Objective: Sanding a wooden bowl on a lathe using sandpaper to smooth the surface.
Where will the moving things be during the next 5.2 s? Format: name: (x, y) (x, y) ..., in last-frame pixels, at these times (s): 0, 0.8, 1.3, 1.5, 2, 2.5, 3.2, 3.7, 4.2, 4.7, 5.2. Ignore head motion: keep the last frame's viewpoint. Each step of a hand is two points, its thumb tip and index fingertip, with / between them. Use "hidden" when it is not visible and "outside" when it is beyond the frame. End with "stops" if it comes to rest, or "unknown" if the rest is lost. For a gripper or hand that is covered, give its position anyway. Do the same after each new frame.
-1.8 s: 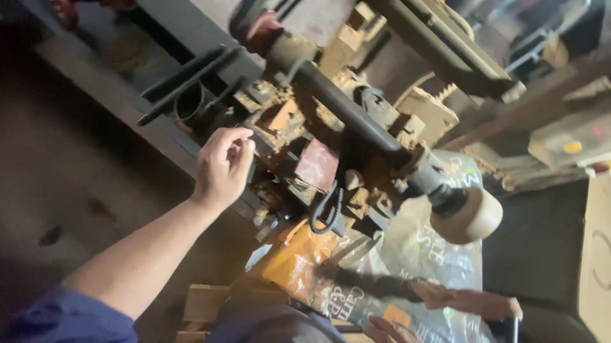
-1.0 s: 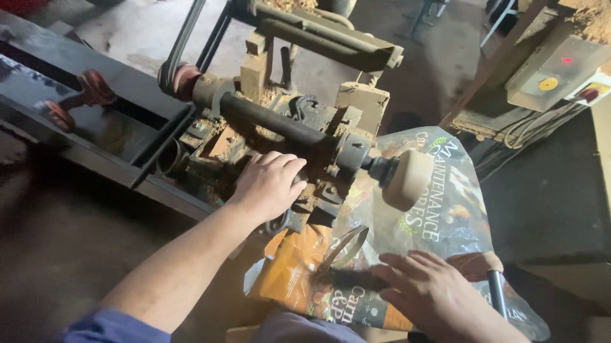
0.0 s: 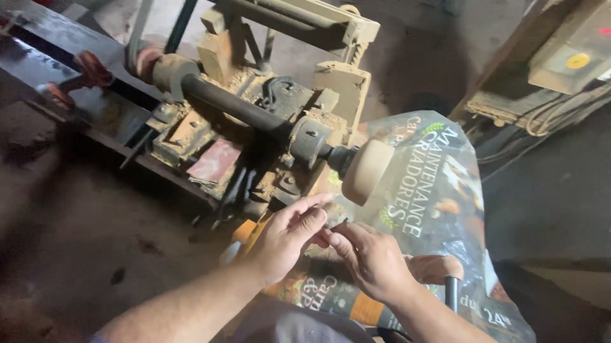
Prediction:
small pale wax lump: (333, 214) (334, 217) (331, 207) (332, 208) (332, 207) (343, 209) (351, 213) (355, 215) (341, 211) (327, 192) (324, 188)
left hand: (321, 214)/(332, 197) (341, 232)/(336, 198) (336, 226)/(324, 198) (341, 223)/(326, 198) (344, 214)/(329, 198) (349, 217)/(342, 211) (362, 219)/(355, 220) (364, 220)/(357, 222) (348, 216)/(337, 214) (324, 198)/(315, 186) (323, 195)/(315, 172)
right hand: (332, 238)/(333, 244) (345, 238)/(329, 239) (327, 238)/(314, 236) (330, 232)/(320, 233) (325, 226)/(325, 229) (336, 221)/(335, 236) (346, 223)/(361, 243) (347, 224)/(367, 246) (330, 237)/(344, 247) (294, 246)/(310, 206) (293, 247)/(313, 200)

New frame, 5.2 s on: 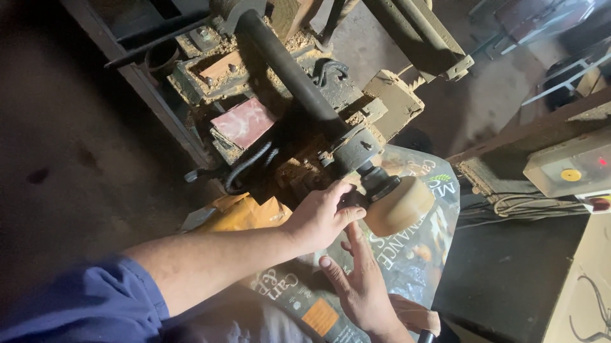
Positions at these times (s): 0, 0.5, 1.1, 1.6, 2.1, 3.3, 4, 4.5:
small pale wax lump: (353, 200) (352, 200) (348, 204) (351, 213) (352, 201) (375, 237) (391, 257) (396, 254)
left hand: (361, 212)/(358, 184) (360, 211)/(357, 186) (358, 216)/(352, 199) (359, 226)/(349, 209) (361, 213)/(357, 192) (368, 245)/(361, 228) (397, 265)/(386, 249) (387, 262)/(392, 252)
right hand: (324, 258)/(351, 213) (321, 257)/(350, 215) (316, 265)/(345, 219) (325, 272)/(349, 233) (331, 271)/(359, 223) (371, 285)/(385, 245) (399, 284)/(395, 265) (402, 274)/(405, 252)

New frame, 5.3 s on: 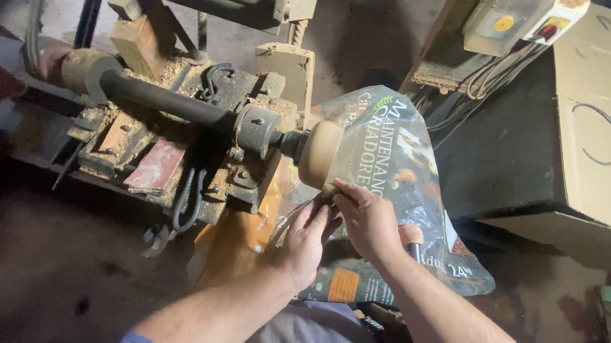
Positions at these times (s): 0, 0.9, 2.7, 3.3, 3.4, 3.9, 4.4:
small pale wax lump: (329, 191) (326, 196) hidden (140, 145) stops
brown-stained rag: (411, 234) (411, 234) (395, 239) (407, 222) (399, 228) (310, 310) (306, 276)
left hand: (327, 208)/(332, 189) (329, 216)/(334, 200) (51, 158)/(45, 147) (126, 328)/(139, 306) (155, 339)/(166, 312) outside (257, 222)/(251, 225)
right hand: (339, 198)/(335, 182) (335, 207)/(333, 191) (371, 262)/(379, 244) (405, 258)/(411, 252) (401, 272)/(403, 261) outside/(308, 320) (260, 253)/(270, 263)

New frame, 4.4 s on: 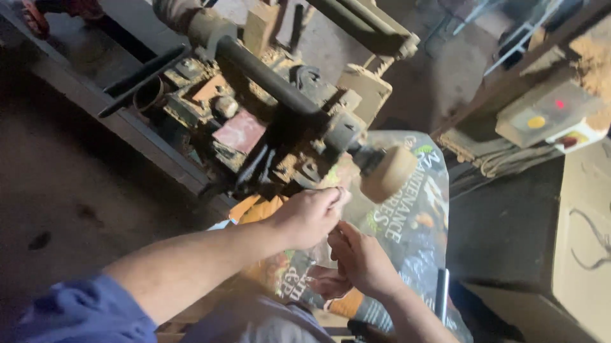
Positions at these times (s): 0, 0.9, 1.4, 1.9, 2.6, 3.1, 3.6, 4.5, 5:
brown-stained rag: (329, 276) (322, 237) (329, 230) (331, 227) (345, 216) (356, 218) (364, 215) (376, 220) (385, 214)
left hand: (338, 208)/(330, 210) (342, 192)/(340, 201) (340, 192)/(340, 196) (343, 190)/(343, 191) (347, 190)/(348, 195) (357, 194)/(354, 201) (364, 195)/(362, 200) (372, 198)/(371, 200) (377, 203)/(376, 204)
right hand: (330, 237)/(332, 250) (334, 208)/(329, 219) (335, 203)/(326, 207) (340, 203)/(330, 206) (347, 206)/(336, 205) (357, 209)/(353, 216) (364, 211)/(363, 219) (376, 216)/(373, 222) (382, 223)/(377, 227)

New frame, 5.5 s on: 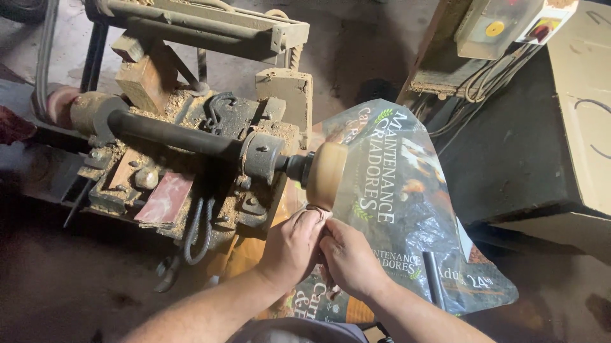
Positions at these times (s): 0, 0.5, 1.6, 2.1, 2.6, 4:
brown-stained rag: (323, 233) (327, 224) (335, 222) (333, 222) (329, 221) hidden
left hand: (319, 220)/(323, 218) (327, 222)/(327, 221) (332, 226)/(337, 225) (330, 222)/(332, 225) (326, 221)/(325, 224) (292, 219)/(292, 226)
right hand: (330, 245)/(321, 254) (338, 248)/(335, 254) (345, 246)/(343, 254) (342, 247)/(337, 251) (336, 252)/(327, 254) (292, 248)/(282, 246)

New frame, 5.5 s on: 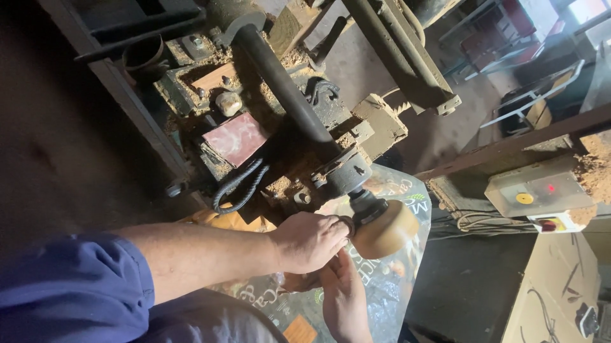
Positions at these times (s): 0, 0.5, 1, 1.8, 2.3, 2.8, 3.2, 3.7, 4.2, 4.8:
brown-stained rag: hidden hidden hidden (363, 261) (398, 261) (384, 261) (378, 260) (378, 255) (380, 255) (376, 250)
left hand: (341, 240)/(333, 243) (340, 245)/(329, 247) (339, 245)/(327, 250) (361, 260)/(338, 261) (376, 252)/(393, 223) (391, 263)/(387, 254) (378, 250)/(388, 249) (369, 240)/(372, 244) (383, 256)/(382, 246) (379, 250)/(378, 245)
right hand: (318, 265)/(311, 245) (317, 268)/(307, 259) (331, 277)/(319, 269) (363, 292)/(347, 273) (414, 290)/(426, 309) (377, 271)/(386, 286) (376, 277)/(378, 278) (371, 274)/(376, 280) (367, 271)/(376, 277) (367, 266)/(369, 270)

